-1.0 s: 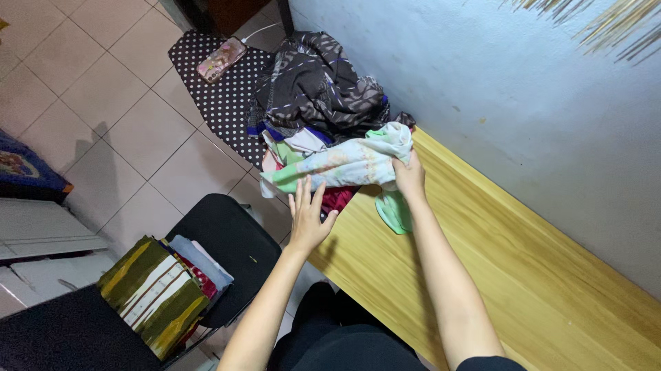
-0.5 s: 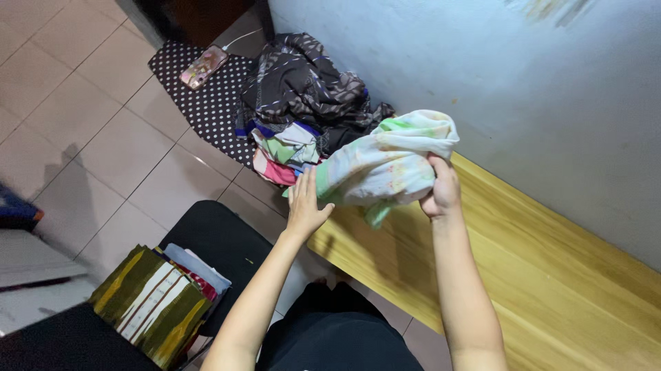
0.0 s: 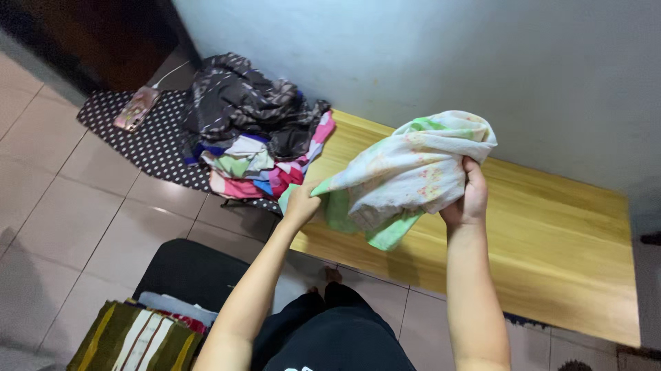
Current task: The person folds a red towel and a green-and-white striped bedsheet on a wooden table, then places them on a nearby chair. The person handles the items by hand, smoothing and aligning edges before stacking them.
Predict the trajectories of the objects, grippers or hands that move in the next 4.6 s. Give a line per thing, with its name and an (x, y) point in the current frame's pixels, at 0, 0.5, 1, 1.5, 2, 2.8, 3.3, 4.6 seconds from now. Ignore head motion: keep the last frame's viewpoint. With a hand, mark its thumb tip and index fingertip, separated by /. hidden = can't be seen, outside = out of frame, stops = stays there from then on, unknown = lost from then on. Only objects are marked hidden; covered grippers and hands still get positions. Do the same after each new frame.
white floral cloth with green border: (405, 177) (449, 185) (477, 244) (506, 253) (503, 238) (527, 221) (558, 221) (493, 259)
left hand: (314, 198)/(325, 181) (388, 186)/(401, 187) (473, 207)/(480, 210) (499, 197)/(496, 200) (450, 185)/(454, 182) (416, 159)/(407, 155) (421, 129)/(416, 122) (536, 225)/(530, 217)
right hand: (469, 156)/(450, 140) (537, 194)/(537, 178) (507, 230)/(500, 218) (559, 221)/(550, 241) (632, 231)/(616, 216) outside outside (521, 233)/(533, 216)

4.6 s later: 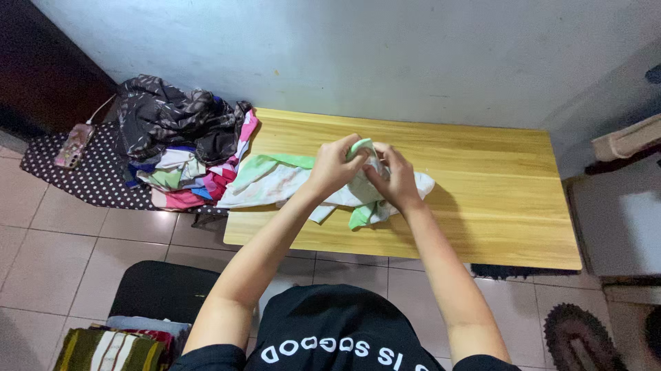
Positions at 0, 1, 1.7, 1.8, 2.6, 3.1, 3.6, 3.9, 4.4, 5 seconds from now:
white floral cloth with green border: (346, 194) (339, 203) (319, 164) (313, 160) (329, 150) (349, 205) (335, 211) (337, 215) (339, 216) (334, 206)
left hand: (366, 153)/(363, 148) (359, 172)/(358, 161) (283, 107)/(292, 106) (271, 100)/(280, 101) (235, 115)/(241, 108) (235, 137)/(236, 134) (331, 162)/(337, 165) (346, 170)/(352, 166) (353, 174)/(361, 162) (368, 159)/(364, 157)
right hand: (366, 165)/(372, 147) (363, 161)/(360, 151) (375, 159)/(373, 170) (369, 177)/(362, 166) (478, 149)/(468, 148) (495, 141)/(493, 138) (364, 158)/(362, 157) (357, 160)/(355, 157) (371, 162)/(365, 156) (373, 129)/(368, 138)

